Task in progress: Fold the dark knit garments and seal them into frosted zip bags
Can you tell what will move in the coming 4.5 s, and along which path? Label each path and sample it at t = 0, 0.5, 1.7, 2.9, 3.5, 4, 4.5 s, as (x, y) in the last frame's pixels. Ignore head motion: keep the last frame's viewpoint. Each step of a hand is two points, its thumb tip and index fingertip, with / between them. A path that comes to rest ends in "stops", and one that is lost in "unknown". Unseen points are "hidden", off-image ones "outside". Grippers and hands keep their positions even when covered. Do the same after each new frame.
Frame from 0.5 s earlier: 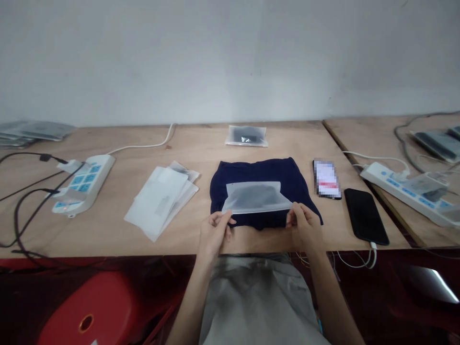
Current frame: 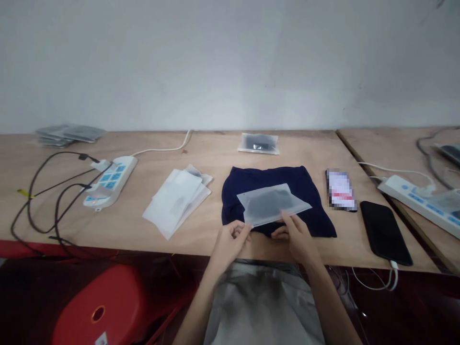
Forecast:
frosted zip bag with dark garment: (272, 205) (279, 197) (263, 149) (268, 149) stops
frosted zip bag: (172, 199) (172, 199) (181, 191) (187, 188) stops
navy knit balaclava: (273, 181) (273, 181) (273, 181) (271, 201) (275, 200) (273, 221) (271, 216)
left hand: (251, 224)/(248, 234) (191, 210)/(183, 202) (190, 209)/(195, 197) (234, 172)/(237, 170) (234, 175)/(235, 173) (228, 239)/(234, 236) (277, 234)/(281, 225)
right hand: (285, 210)/(281, 217) (289, 204)/(287, 201) (268, 150)/(266, 148) (303, 171)/(298, 170) (323, 180)/(315, 169) (338, 238)/(328, 231) (315, 205)/(305, 197)

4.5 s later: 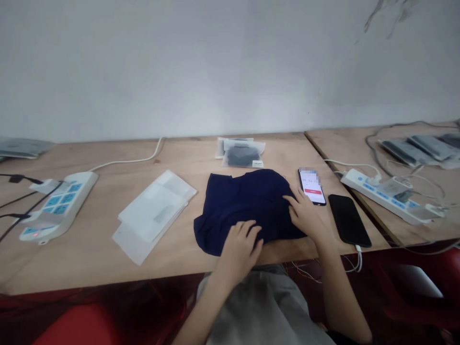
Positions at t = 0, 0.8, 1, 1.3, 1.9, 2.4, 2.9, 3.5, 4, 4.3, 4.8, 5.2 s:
frosted zip bag: (157, 205) (157, 205) (157, 205) (157, 205) (157, 205) (157, 205) (157, 205) (157, 205) (158, 205) (158, 205) (222, 198) (238, 199)
navy knit balaclava: (252, 220) (241, 232) (234, 231) (230, 231) (255, 230) (244, 222) (240, 232) (236, 235) (253, 230) (255, 232) (265, 240) (259, 236)
left hand: (258, 238)/(262, 228) (235, 216)/(233, 218) (215, 217)/(212, 211) (204, 223)/(197, 212) (246, 220)/(254, 214) (236, 212)/(234, 210) (230, 216)/(226, 223) (230, 234)/(225, 224) (169, 222)/(163, 214) (163, 220)/(164, 219) (213, 215)/(218, 209) (231, 228)/(239, 202)
right hand: (292, 204)/(283, 197) (271, 213)/(265, 213) (266, 220)/(263, 221) (247, 222)/(252, 220) (261, 217)/(264, 213) (247, 247)/(232, 220) (247, 219)/(250, 214) (234, 219)/(236, 212) (252, 210)/(251, 207) (254, 211)/(254, 205) (264, 217)/(261, 203) (253, 216)/(248, 209)

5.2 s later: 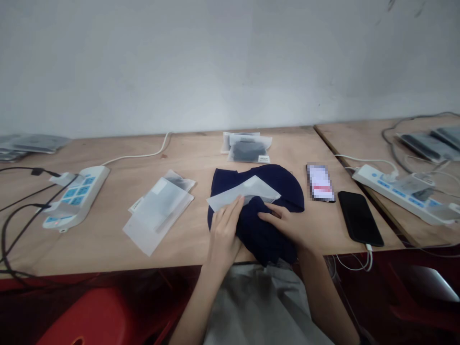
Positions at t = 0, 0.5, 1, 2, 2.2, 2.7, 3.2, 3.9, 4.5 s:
frosted zip bag: (243, 195) (236, 202) (244, 199) (249, 209) (247, 211) (243, 210) (239, 210) (247, 217) (247, 227)
navy knit balaclava: (264, 233) (255, 217) (250, 211) (251, 216) (249, 218) (243, 218) (242, 212) (248, 218) (245, 226)
left hand: (235, 224)/(244, 198) (239, 236)/(252, 202) (236, 229)/(241, 191) (240, 227)/(250, 221) (267, 239)/(270, 237) (272, 223)/(273, 226) (247, 216)/(246, 220) (215, 223)/(214, 228) (210, 234)/(210, 242)
right hand: (258, 213)/(253, 205) (253, 197)/(254, 198) (256, 228)/(244, 207) (281, 210)/(282, 225) (276, 211)/(281, 225) (270, 219)/(276, 232) (274, 213)/(274, 224) unknown

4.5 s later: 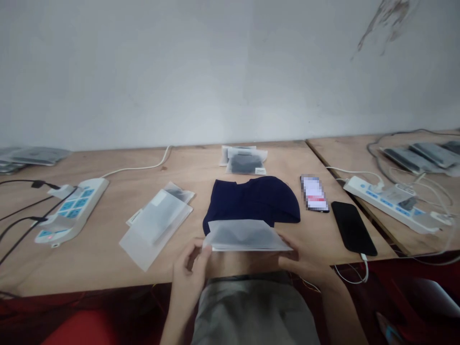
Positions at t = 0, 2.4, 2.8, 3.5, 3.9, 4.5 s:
frosted zip bag: (246, 237) (269, 153) stops
navy knit balaclava: (244, 236) (269, 153) stops
navy knit balaclava: (252, 202) (252, 202) (248, 210) (248, 219) (253, 224) (252, 225)
left hand: (210, 245)/(210, 253) (209, 195)/(213, 187) (220, 184)/(225, 180) (200, 237)/(204, 237) (222, 239)/(227, 233) (268, 207)/(273, 216)
right hand: (273, 255)/(266, 231) (280, 198)/(275, 195) (276, 180)/(271, 176) (302, 221)/(300, 220) (304, 228)/(296, 217) (284, 209)/(287, 212)

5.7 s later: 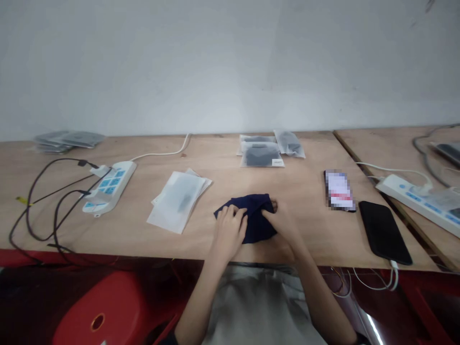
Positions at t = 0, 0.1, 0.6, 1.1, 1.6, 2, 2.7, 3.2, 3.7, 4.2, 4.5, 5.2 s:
frosted zip bag: (176, 202) (176, 202) (176, 202) (175, 199) (220, 187) (257, 199) (251, 203) (263, 203) (262, 209) (261, 212) (255, 207) (255, 207)
navy knit balaclava: (251, 217) (258, 216) (257, 212) (250, 222) (273, 226) (290, 240) (257, 201) (265, 202) (259, 211) (257, 211) (253, 205) (252, 206)
left hand: (245, 216)/(247, 211) (253, 215)/(256, 208) (240, 201)/(241, 199) (189, 210)/(178, 205) (216, 209)/(221, 205) (252, 218)/(259, 201) (257, 231)/(263, 201) (259, 230)/(266, 197) (250, 226)/(259, 216) (245, 238)/(244, 253) (228, 217)/(229, 225) (275, 230)/(270, 241)

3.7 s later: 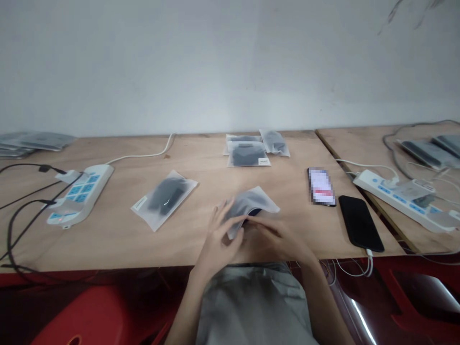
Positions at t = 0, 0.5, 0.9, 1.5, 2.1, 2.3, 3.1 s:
frosted zip bag: (248, 211) (248, 213) (242, 208) (242, 208) (246, 211) (240, 212) (215, 155)
navy knit balaclava: (247, 212) (245, 212) (240, 206) (240, 207) (243, 211) (237, 213) (214, 154)
left hand: (237, 228)/(245, 217) (232, 240)/(232, 256) (214, 220)/(216, 228) (261, 230)/(258, 241) (219, 223)/(219, 234) (217, 225)/(218, 236) (215, 222)/(219, 229)
right hand: (259, 227)/(246, 222) (287, 218)/(284, 235) (266, 222)/(271, 232) (257, 230)/(259, 240) (276, 227)/(275, 223) unknown

